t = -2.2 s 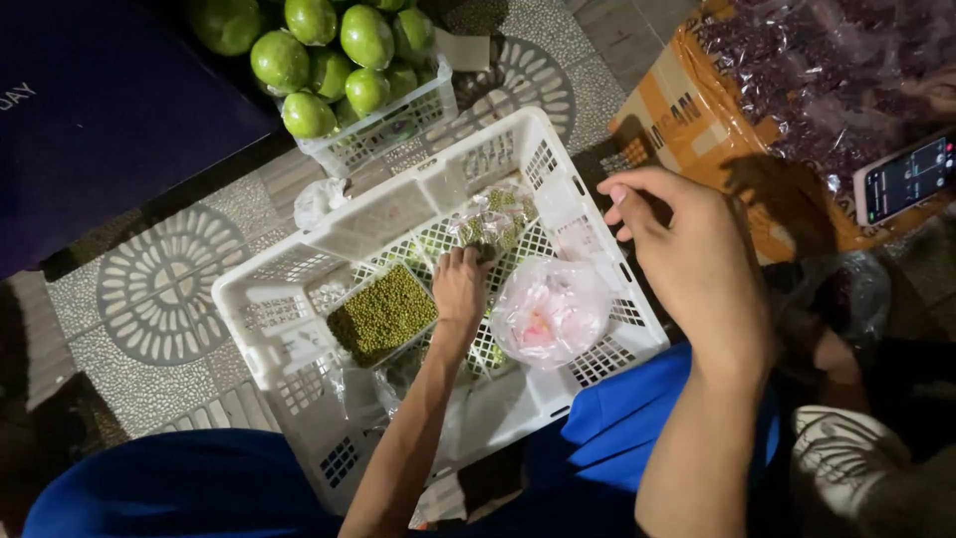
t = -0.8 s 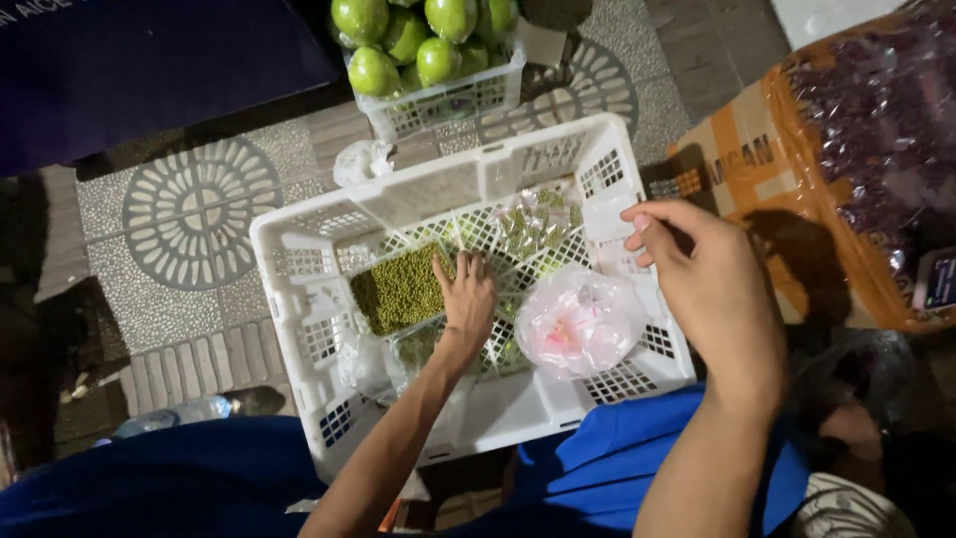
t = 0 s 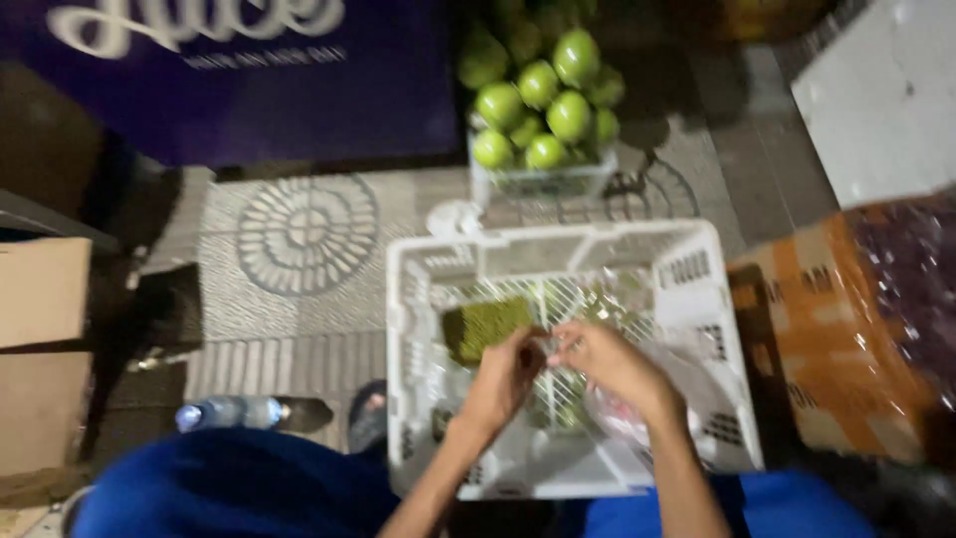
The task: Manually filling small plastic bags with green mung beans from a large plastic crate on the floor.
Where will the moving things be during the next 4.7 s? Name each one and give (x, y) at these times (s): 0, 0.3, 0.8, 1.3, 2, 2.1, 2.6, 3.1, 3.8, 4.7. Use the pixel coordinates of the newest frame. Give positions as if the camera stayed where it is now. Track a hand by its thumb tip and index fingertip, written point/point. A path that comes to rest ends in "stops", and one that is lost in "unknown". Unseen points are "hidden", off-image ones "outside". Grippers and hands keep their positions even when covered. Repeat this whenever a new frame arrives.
small clear plastic bag: (544, 347) (516, 348) (510, 346) (504, 327) (506, 317) (508, 316) (489, 321) (496, 326) (464, 298) (494, 308)
left hand: (543, 366)/(552, 341) (503, 355)/(513, 327) (496, 347)/(510, 346) (498, 314)/(511, 316) (500, 313)/(493, 311) (502, 318)/(491, 315) (506, 330)/(494, 312) (504, 337)/(504, 330) (474, 306)/(472, 291) (494, 315)/(492, 308)
right hand: (558, 359)/(553, 333) (529, 352)/(527, 344) (512, 344)/(513, 336) (516, 328)/(517, 330) (517, 308)/(517, 312) (513, 308)/(514, 307) (502, 326)/(498, 317) (503, 324)/(497, 322) (511, 328)/(509, 313) (488, 314)/(486, 299)

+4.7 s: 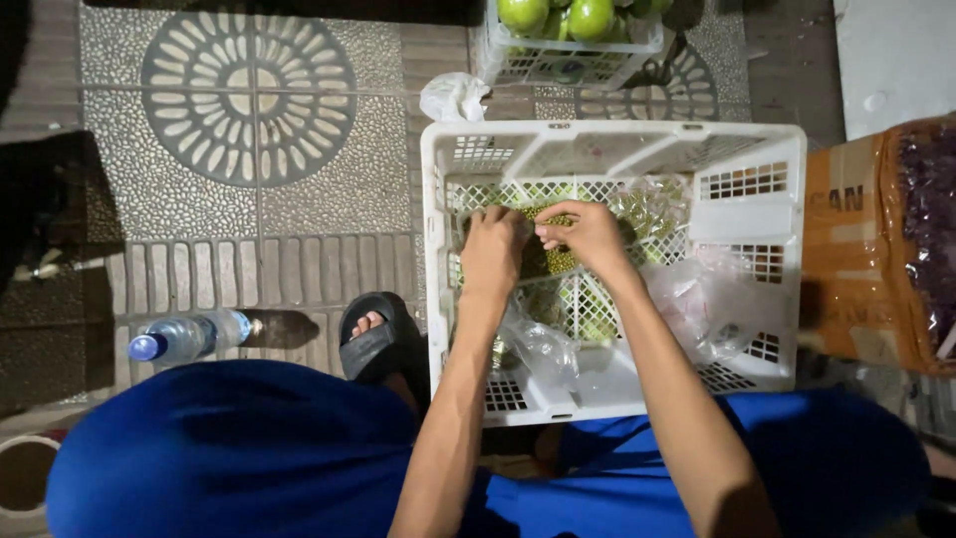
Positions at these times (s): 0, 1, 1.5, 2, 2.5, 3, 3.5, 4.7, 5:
small clear plastic bag: (530, 229) (544, 231) (536, 228) (530, 236) (548, 238) (552, 235) (530, 229) (542, 235) (538, 235)
right hand: (539, 238)/(535, 220) (545, 240)/(537, 226) (538, 239)/(530, 223) (532, 254)/(533, 248) (552, 242)/(546, 229) (555, 239)/(546, 228) (554, 249)/(534, 229) (541, 250)/(531, 235) (552, 237)/(541, 225)

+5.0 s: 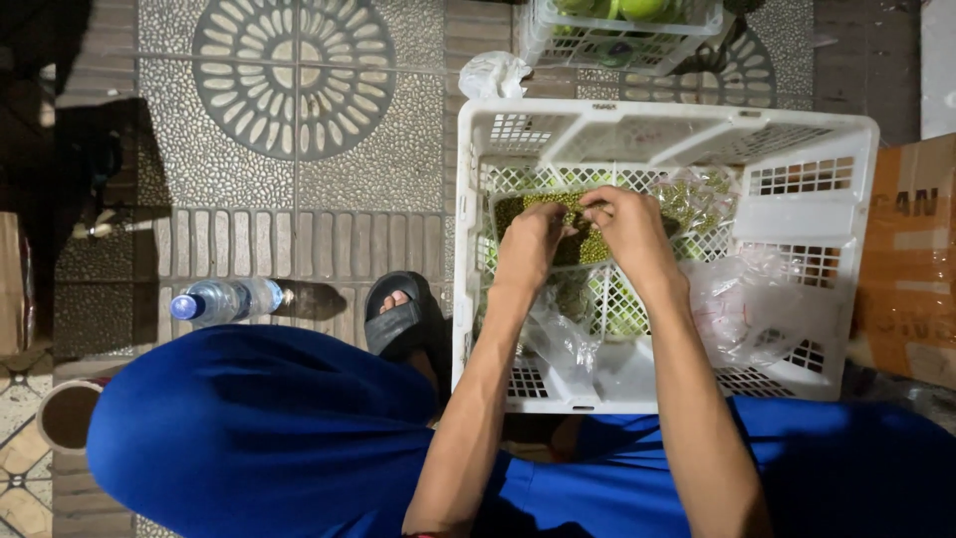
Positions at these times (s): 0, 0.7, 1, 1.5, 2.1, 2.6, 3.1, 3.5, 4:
left hand: (568, 228)/(568, 216) (568, 231)/(564, 217) (568, 231)/(562, 220) (574, 227)/(565, 217) (572, 236)/(571, 221) (569, 249)/(569, 222) (572, 236)/(575, 215) (579, 232)/(578, 203) (582, 217)/(584, 188)
right hand: (586, 223)/(575, 211) (582, 244)/(576, 233) (582, 244)/(575, 234) (583, 242)/(578, 229) (585, 230)/(574, 226) (585, 233)/(575, 226) (597, 224)/(589, 218) (596, 221)/(589, 212) (598, 219)/(591, 209)

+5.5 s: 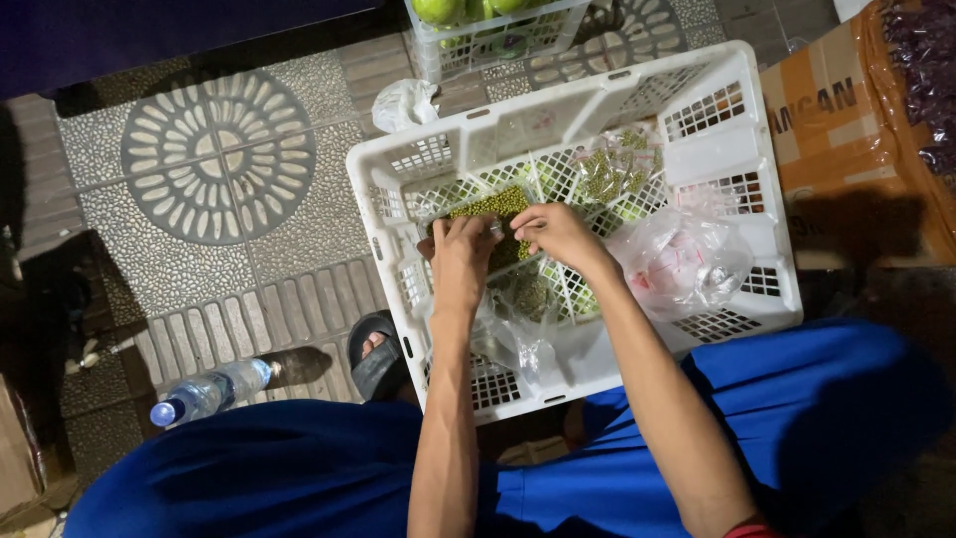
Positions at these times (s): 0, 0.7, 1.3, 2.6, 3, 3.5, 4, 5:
small clear plastic bag: (500, 229) (511, 208) (579, 205) (622, 169) (619, 169) (619, 162) (618, 163) hidden
left hand: (501, 239)/(495, 228) (524, 204)/(503, 197) (594, 197)/(585, 189) (618, 178)/(619, 163) (617, 181)/(621, 184) (605, 178)/(617, 171) (608, 172)/(617, 164) (561, 228)/(559, 202)
right hand: (525, 232)/(515, 227) (516, 229)/(515, 199) (797, 186)/(801, 165) outside/(945, 249) (939, 267)/(940, 253) (931, 264)/(926, 248) (933, 260)/(925, 245) (903, 250)/(896, 234)

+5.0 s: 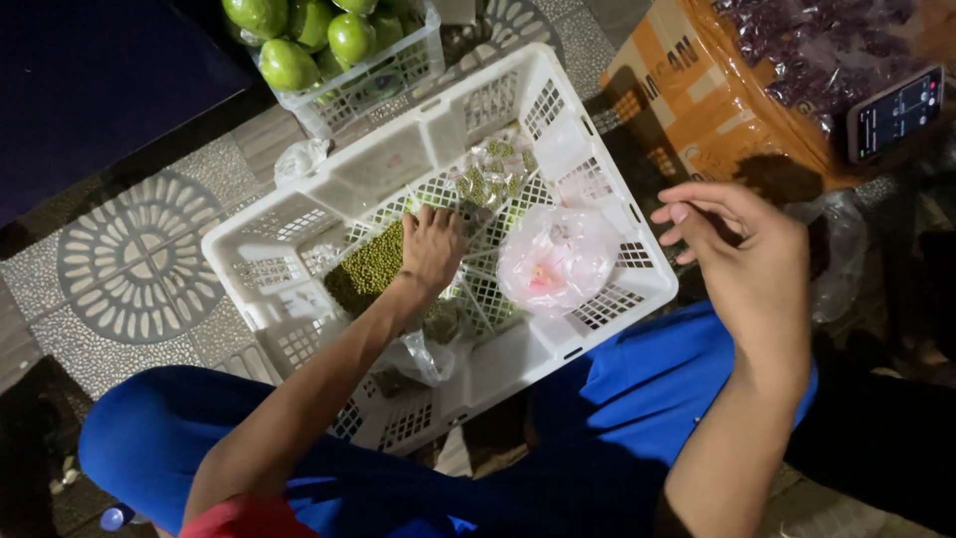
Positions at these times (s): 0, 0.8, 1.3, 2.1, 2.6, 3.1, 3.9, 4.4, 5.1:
small clear plastic bag: hidden hidden hidden hidden (465, 232) (425, 273) (370, 293) (374, 283) (377, 285)
left hand: (460, 244)/(455, 220) (496, 197)/(478, 182) (487, 168)/(478, 153) (449, 257)/(448, 212) (461, 228)/(469, 230) (399, 277)/(399, 257) (376, 278)/(384, 287) (361, 269)/(388, 294) (391, 294)/(393, 284)
right hand: (675, 211)/(664, 197) (670, 215)/(659, 202) (680, 216)/(664, 202) (671, 216)/(656, 207) (632, 223)/(620, 207) (440, 249)/(441, 240) (445, 231)/(441, 219) (387, 285)/(376, 271) (389, 274)/(372, 282)

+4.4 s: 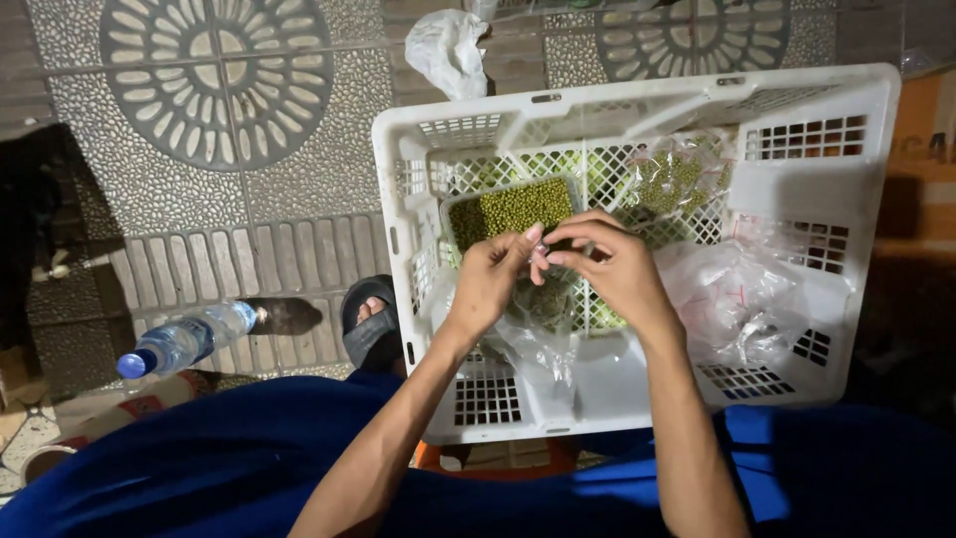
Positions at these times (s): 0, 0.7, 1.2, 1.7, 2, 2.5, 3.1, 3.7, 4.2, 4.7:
small clear plastic bag: (539, 251) (543, 255) (532, 236) (539, 242) (527, 235) (510, 221) (534, 214) (538, 218) (529, 219) (519, 219)
left hand: (536, 231)/(544, 268) (559, 275)/(557, 260) (541, 257)/(541, 226) (542, 252)/(530, 241) (530, 242)/(521, 241) (518, 232)/(518, 213) (532, 232)/(523, 224) (536, 237)/(531, 217) (525, 237)/(521, 225) (526, 234)/(523, 218)
right hand: (553, 260)/(549, 240) (562, 249)/(543, 251) (561, 235)/(550, 229) (551, 252)/(538, 239) (572, 241)/(555, 221) (536, 249)/(533, 213) (547, 219)/(541, 195) (540, 227)/(534, 209) (547, 213)/(534, 196) (517, 219)/(535, 205)

